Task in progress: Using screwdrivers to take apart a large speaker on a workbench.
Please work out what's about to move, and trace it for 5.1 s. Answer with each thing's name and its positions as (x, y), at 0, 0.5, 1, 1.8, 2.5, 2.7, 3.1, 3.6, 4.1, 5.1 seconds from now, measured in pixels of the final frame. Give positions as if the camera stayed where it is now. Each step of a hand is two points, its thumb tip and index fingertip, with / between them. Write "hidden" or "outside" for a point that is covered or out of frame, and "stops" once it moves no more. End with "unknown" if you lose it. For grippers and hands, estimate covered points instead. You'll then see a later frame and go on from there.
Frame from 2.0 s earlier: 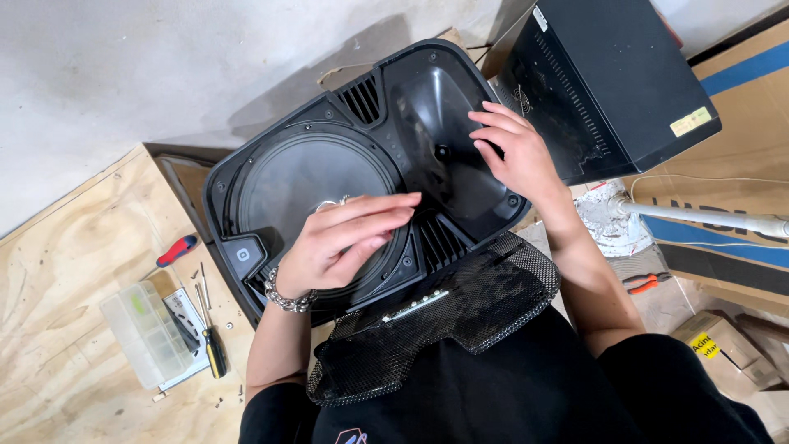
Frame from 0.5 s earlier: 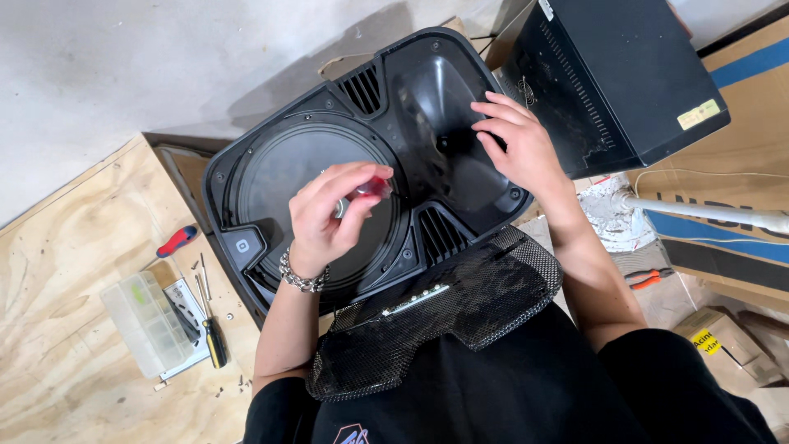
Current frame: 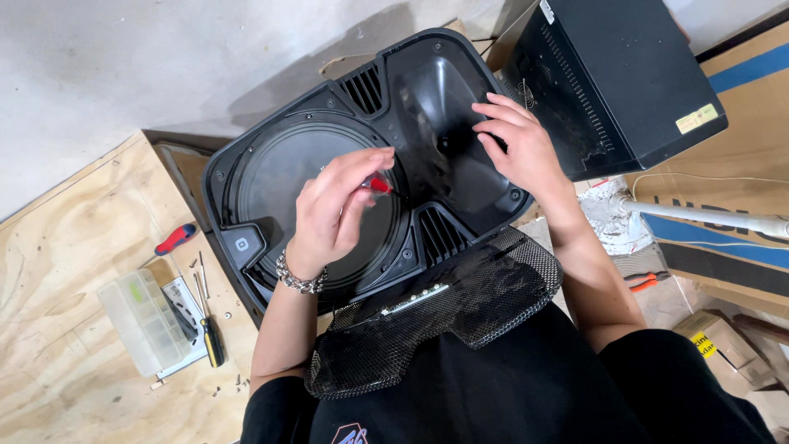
screwdriver with translucent red handle: (381, 186) (371, 178) (373, 183) (368, 190) (382, 194) (372, 185) (379, 198) (386, 200) (380, 187) (368, 197)
left hand: (370, 189)/(383, 159) (384, 186)/(362, 159) (364, 181)/(372, 155) (367, 193)/(370, 165) (398, 207)/(386, 186) (385, 188)/(376, 171) (392, 209)/(376, 184) (373, 208)/(389, 174) (381, 192)/(368, 157) (341, 205)/(352, 169)

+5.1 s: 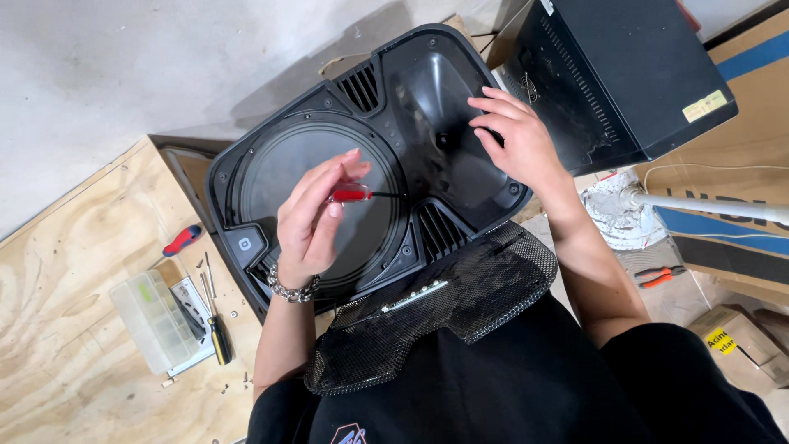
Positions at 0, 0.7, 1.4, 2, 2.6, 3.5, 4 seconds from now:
screwdriver with translucent red handle: (360, 194) (366, 194) (348, 201) (310, 205) (233, 231) (351, 201) (381, 186)
left hand: (334, 203)/(344, 167) (348, 209)/(353, 181) (344, 207)/(350, 195) (332, 200)/(294, 199) (202, 216)/(220, 221) (398, 207)/(392, 194) (424, 227)/(417, 223)
right hand: (476, 130)/(472, 125) (476, 129)/(471, 124) (475, 130)/(471, 125) (474, 129)/(470, 124) (474, 130)/(468, 125) (474, 133)/(468, 127) (418, 202)/(378, 160)

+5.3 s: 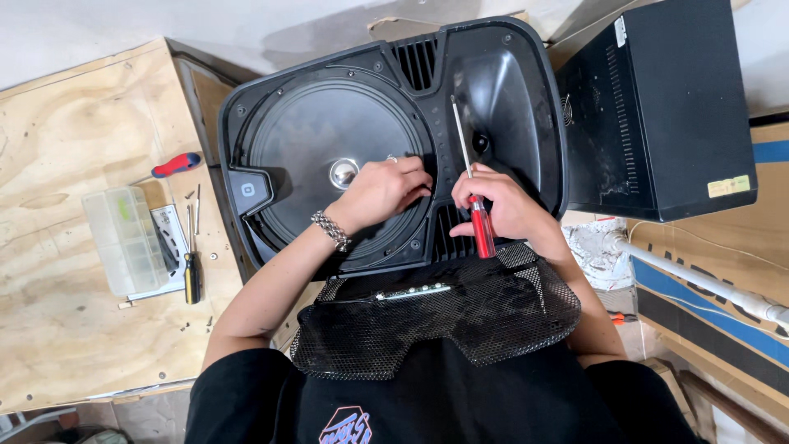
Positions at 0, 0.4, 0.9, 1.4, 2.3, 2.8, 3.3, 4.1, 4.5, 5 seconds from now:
small metal screw: hidden hidden hidden hidden hidden hidden hidden hidden (343, 195) (176, 203)
left hand: (430, 191)/(422, 188) (429, 191)/(423, 189) (430, 196)/(427, 193) (429, 200)/(425, 192) (429, 192)/(423, 185) (429, 196)/(423, 190) (423, 195)/(419, 191) (413, 184)/(406, 178) (342, 200)/(339, 195) (175, 217)/(173, 212)
right hand: (448, 238)/(468, 212) (448, 238)/(468, 212) (446, 236)/(468, 211) (447, 235)/(468, 210) (447, 233)/(467, 211) (447, 233)/(467, 211) (448, 234)/(470, 212) (447, 234)/(468, 213) (447, 235)/(466, 214) (458, 215)/(474, 200)

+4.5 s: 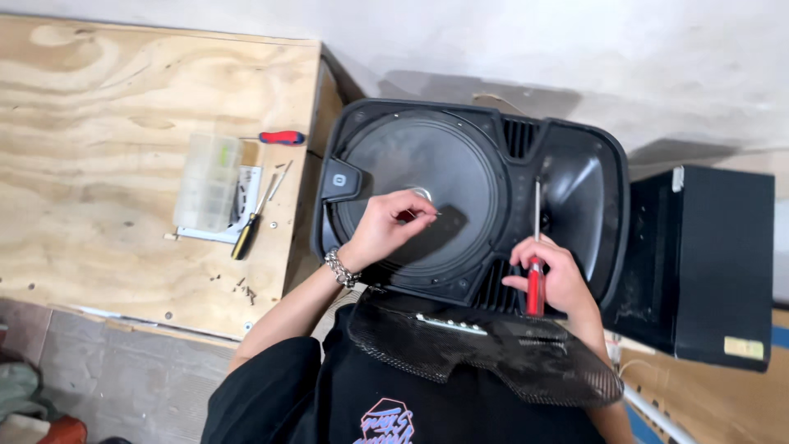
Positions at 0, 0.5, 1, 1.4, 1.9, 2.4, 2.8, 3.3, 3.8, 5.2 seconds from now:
screwdriver with translucent red handle: (536, 253) (540, 246) (548, 242) (546, 248) (546, 242) (543, 232) (507, 252) (474, 262) (479, 260) (451, 259)
small metal screw: (435, 215) (274, 168) (277, 166) stops
left hand: (433, 218)/(435, 213) (274, 178)/(273, 173) (275, 161)/(278, 171) (275, 163)/(279, 163) (319, 188)/(322, 177) (349, 212)/(350, 204) (357, 238)/(359, 233) (362, 253)/(366, 250) (365, 249)/(368, 246) (446, 268)/(476, 255)
right hand: (501, 284)/(524, 272) (510, 273)/(531, 264) (518, 270)/(539, 263) (517, 267)/(533, 263) (520, 252)/(526, 248) (521, 232)/(520, 220) (481, 251)/(497, 262) (455, 264)/(470, 272) (461, 263)/(474, 271) (489, 257)/(481, 219)

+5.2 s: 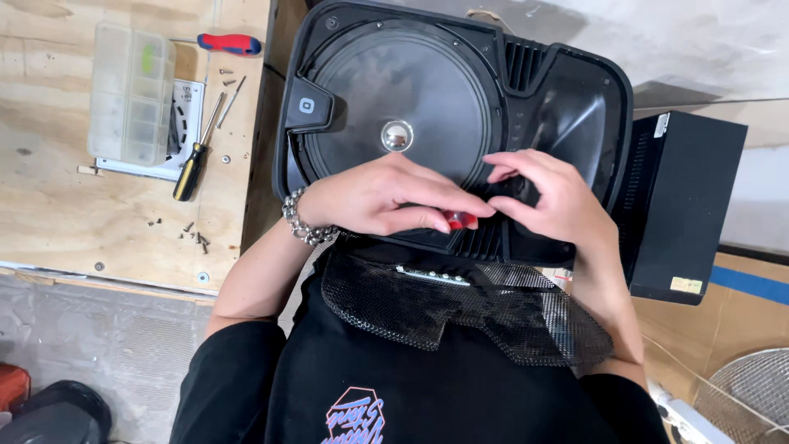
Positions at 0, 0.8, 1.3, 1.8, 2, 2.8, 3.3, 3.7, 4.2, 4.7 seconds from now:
screwdriver with translucent red handle: (457, 221) (460, 245) (454, 257) (442, 234) (452, 228) (463, 249) (469, 263) (468, 257) (466, 250) (467, 246)
left hand: (449, 231)/(490, 218) (447, 240)/(489, 236) (448, 252)/(480, 255) (442, 243)/(460, 224) (451, 238)/(472, 220) (471, 252)/(503, 262) (477, 266)/(494, 262) (461, 260)/(486, 283) (465, 248)/(493, 261) (466, 258)/(485, 246)
right hand: (484, 212)/(479, 167) (467, 253)/(466, 189) stops

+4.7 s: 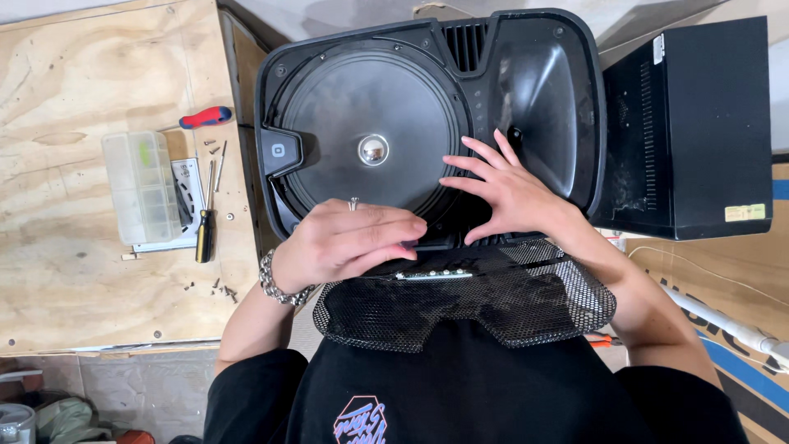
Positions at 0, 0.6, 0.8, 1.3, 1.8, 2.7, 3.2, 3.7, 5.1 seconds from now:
screwdriver with translucent red handle: (408, 244) (404, 244) (404, 246) hidden hidden (384, 278) (372, 299) (412, 325) (404, 317)
left hand: (412, 255)/(424, 240) (406, 249)/(430, 238) (413, 258)/(423, 239) (393, 268)/(428, 268) (404, 262)/(423, 260) (389, 280)/(402, 269) (377, 295)/(393, 291) (418, 338)/(441, 328) (407, 319)/(434, 319)
right hand: (463, 247)/(440, 181) (462, 250)/(439, 183) (462, 251)/(439, 184) (462, 250)/(439, 184) (463, 254)/(441, 187) (460, 254)/(443, 190) stops

